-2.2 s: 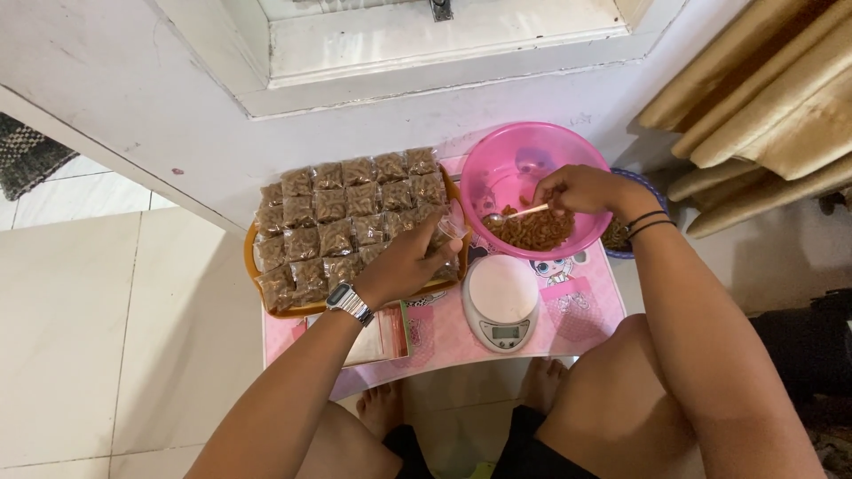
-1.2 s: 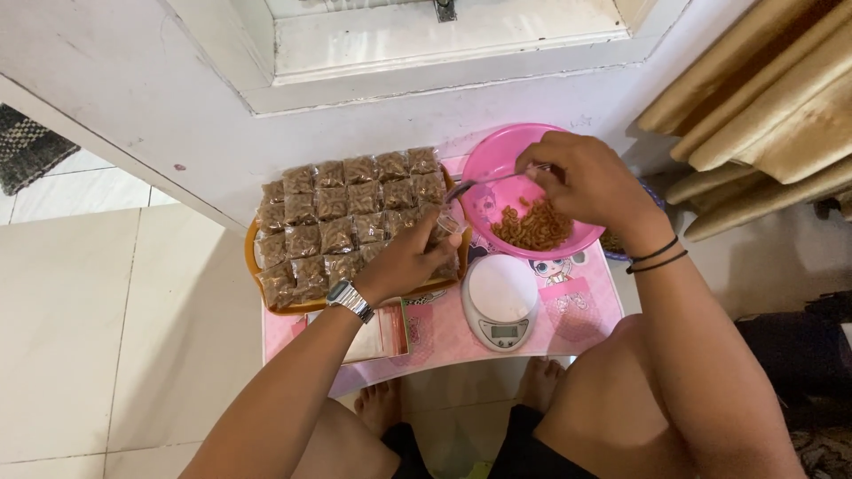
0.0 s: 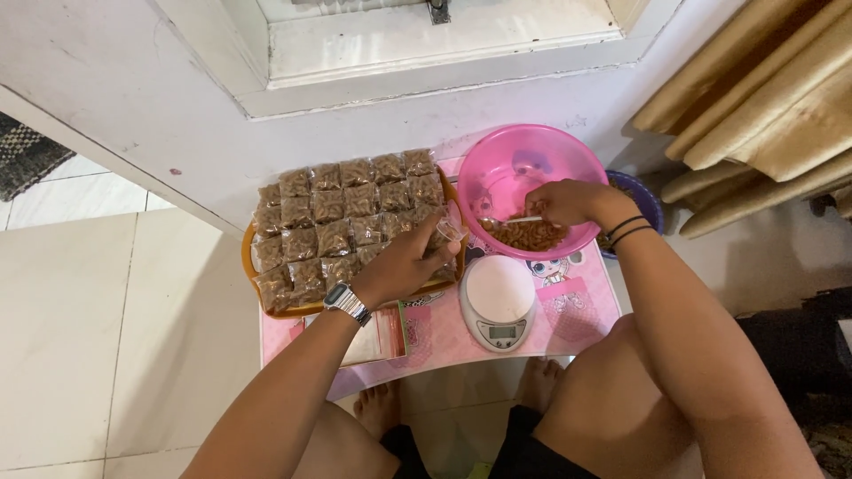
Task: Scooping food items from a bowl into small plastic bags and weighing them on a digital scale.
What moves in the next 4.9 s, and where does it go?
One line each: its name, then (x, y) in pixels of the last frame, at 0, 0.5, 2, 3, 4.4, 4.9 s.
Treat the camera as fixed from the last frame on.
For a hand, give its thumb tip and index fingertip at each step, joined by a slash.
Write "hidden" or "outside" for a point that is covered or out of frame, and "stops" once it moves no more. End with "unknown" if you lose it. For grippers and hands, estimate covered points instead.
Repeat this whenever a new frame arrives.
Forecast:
metal spoon: (514, 221) (512, 202) (549, 191) (518, 192) (482, 196) (517, 170)
right hand: (545, 220)/(527, 214) (550, 189)/(544, 193) (588, 188)/(563, 180) (554, 184)/(549, 187) (524, 185)/(513, 184) (555, 167)/(545, 161)

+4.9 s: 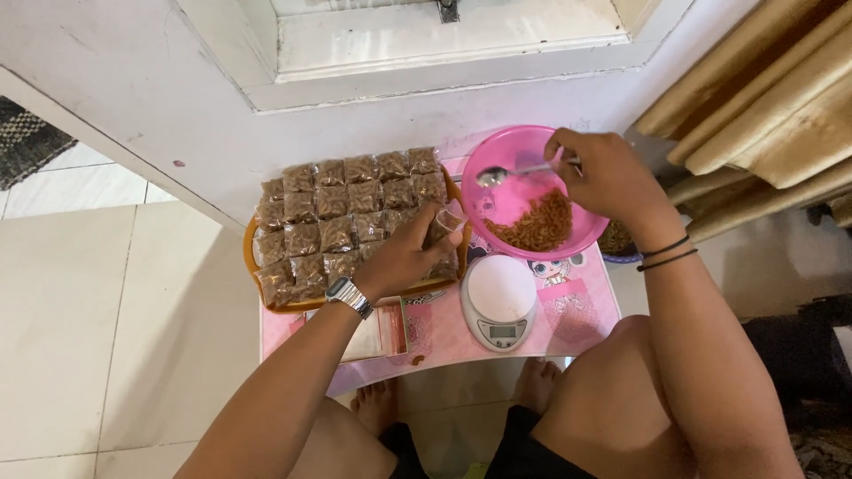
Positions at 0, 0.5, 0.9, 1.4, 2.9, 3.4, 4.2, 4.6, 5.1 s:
metal spoon: (522, 170) (510, 210) (497, 214) (504, 215) stops
small clear plastic bag: (446, 224) (445, 225) (440, 222) (425, 212) (440, 222) (441, 218) (442, 227) stops
left hand: (463, 235)/(450, 230) (463, 237)/(446, 235) (460, 236)/(447, 232) (439, 220)/(428, 221) (462, 237)/(445, 221) (440, 210)/(443, 207) (442, 209)/(438, 220) (447, 211)/(446, 219) (443, 207)/(443, 210)
right hand: (558, 168)/(549, 163) (546, 219)/(533, 214) (530, 227)/(518, 224) (426, 364)/(426, 337) (457, 203)/(449, 196) (456, 212)/(446, 207) (453, 220)/(449, 208) (464, 210)/(455, 214) (459, 209)/(460, 214)

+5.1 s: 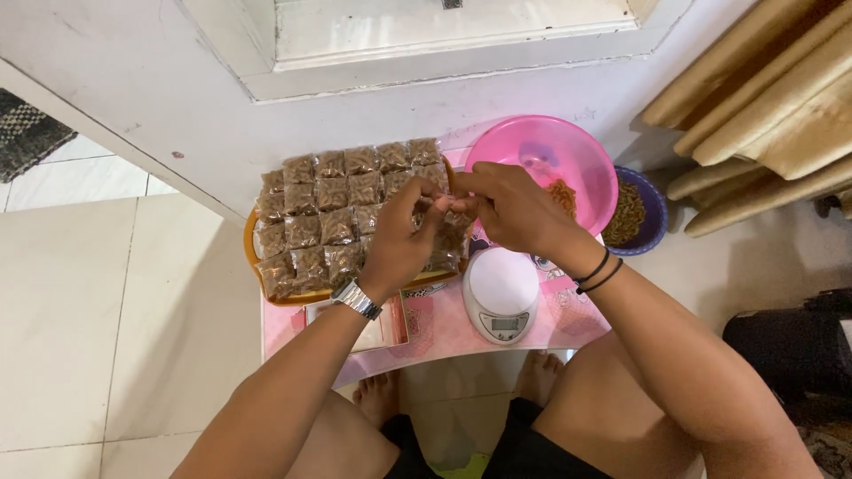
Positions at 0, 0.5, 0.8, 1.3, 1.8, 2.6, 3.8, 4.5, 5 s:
small clear plastic bag: (450, 218) (444, 214) (449, 223) (466, 252) (495, 273) (495, 273) (460, 244) (452, 217) (448, 216)
left hand: (444, 198)/(443, 200) (463, 245)/(443, 183) (452, 261)/(454, 190) (457, 274)/(465, 203) (457, 267)/(464, 208) (457, 264)/(466, 209) (480, 285)/(464, 250) (483, 235)/(456, 197) (466, 228)/(459, 211)
right hand: (460, 200)/(462, 205) (461, 199)/(466, 202) (464, 226)/(462, 215) (492, 268)/(497, 259) (495, 266)/(492, 249) (503, 265)/(504, 256) (463, 253)/(465, 234) (511, 196)/(517, 191) (535, 225)/(535, 210)

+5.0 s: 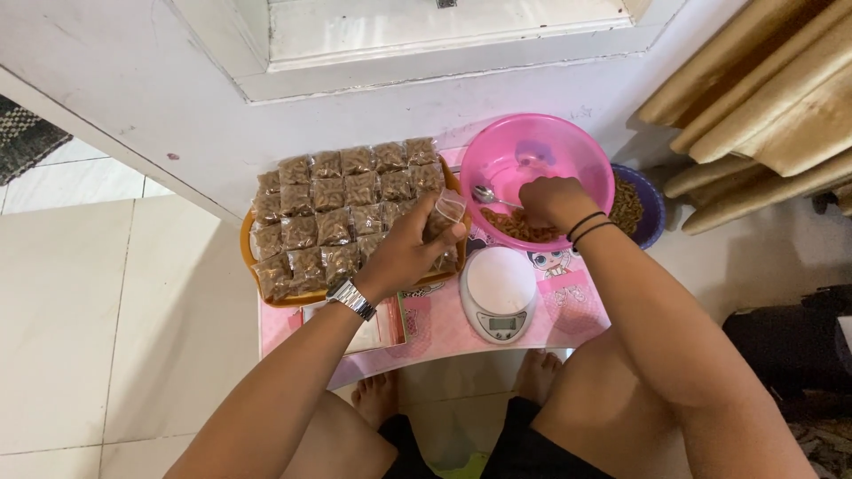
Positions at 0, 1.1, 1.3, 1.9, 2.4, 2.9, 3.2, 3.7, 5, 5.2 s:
metal spoon: (503, 202) (529, 158) (528, 156) (503, 163) (509, 158) (503, 164) (508, 161) (547, 149) (503, 165) (506, 162)
right hand: (533, 224)/(534, 209) (561, 106)/(554, 124) (572, 98)/(556, 121) (519, 129)/(511, 148) (529, 120)/(523, 140) (521, 126)/(515, 145) (530, 123)/(524, 140) (574, 104)/(568, 124) (518, 128)/(509, 150) (527, 122)/(519, 144)

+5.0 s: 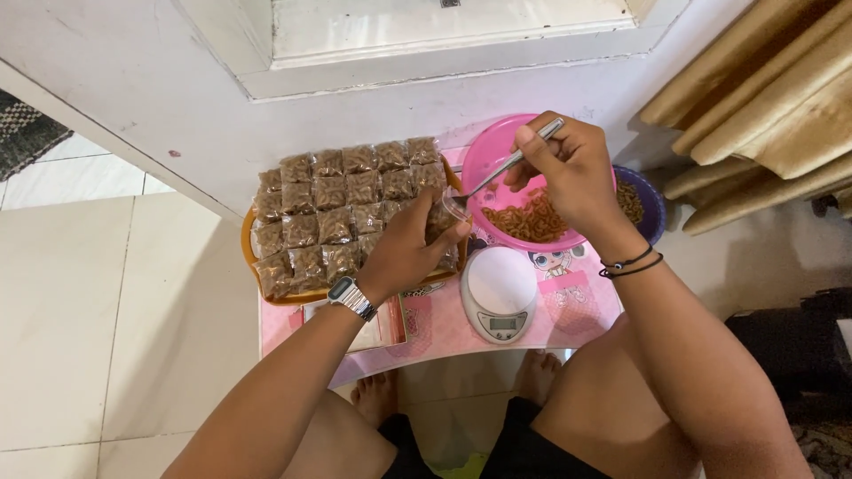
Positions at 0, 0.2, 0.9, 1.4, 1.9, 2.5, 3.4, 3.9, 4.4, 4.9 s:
metal spoon: (506, 164) (507, 161) (508, 161) (527, 153) (557, 154) (529, 159) (523, 206) (511, 203) stops
left hand: (469, 225)/(450, 209) (468, 229)/(450, 212) (464, 220)/(453, 209) (467, 223)/(452, 211) (466, 220)/(451, 216) (465, 229)/(454, 219) (464, 231)/(454, 218) (444, 219)/(438, 203) stops
right hand: (520, 128)/(511, 149) (530, 122)/(521, 143) (533, 119)/(523, 141) (560, 106)/(551, 129) (580, 116)/(575, 132) (545, 143)/(540, 148) (547, 222)/(541, 219) (476, 261)/(468, 268) (487, 270)/(488, 270) (485, 276)/(486, 266)

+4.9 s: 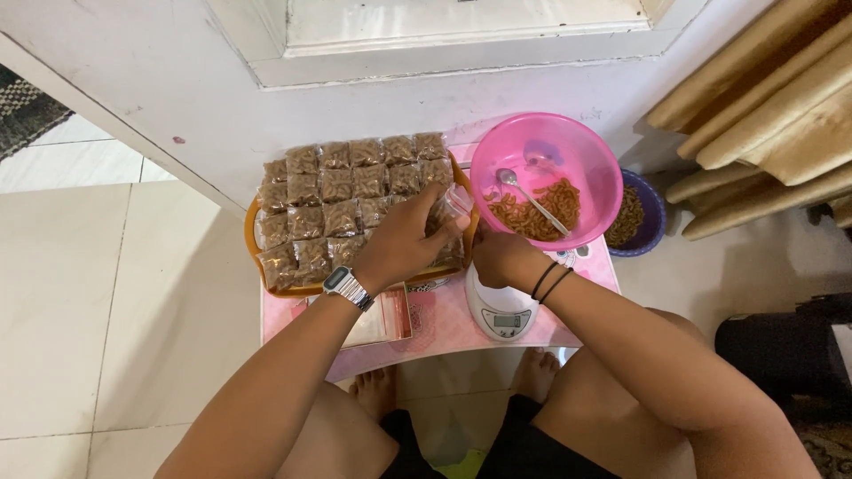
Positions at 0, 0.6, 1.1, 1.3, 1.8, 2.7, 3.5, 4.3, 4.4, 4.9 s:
metal spoon: (532, 202) (532, 202) (532, 202) (532, 202) (532, 202) (532, 202) (530, 195) (536, 182) (544, 176) (569, 161)
left hand: (463, 214)/(451, 207) (465, 221)/(452, 208) (469, 223)/(452, 213) (465, 223)/(453, 215) (467, 219)/(452, 215) (469, 222)/(455, 213) (467, 229)/(454, 215) stops
right hand: (489, 274)/(490, 263) (486, 268)/(485, 241) (486, 267)/(487, 260) (490, 266)/(492, 263) (519, 227)/(515, 227) (521, 248)/(515, 237) (548, 218)/(545, 211) (537, 179)/(540, 173) (548, 175)/(546, 173) (536, 134)/(538, 156)

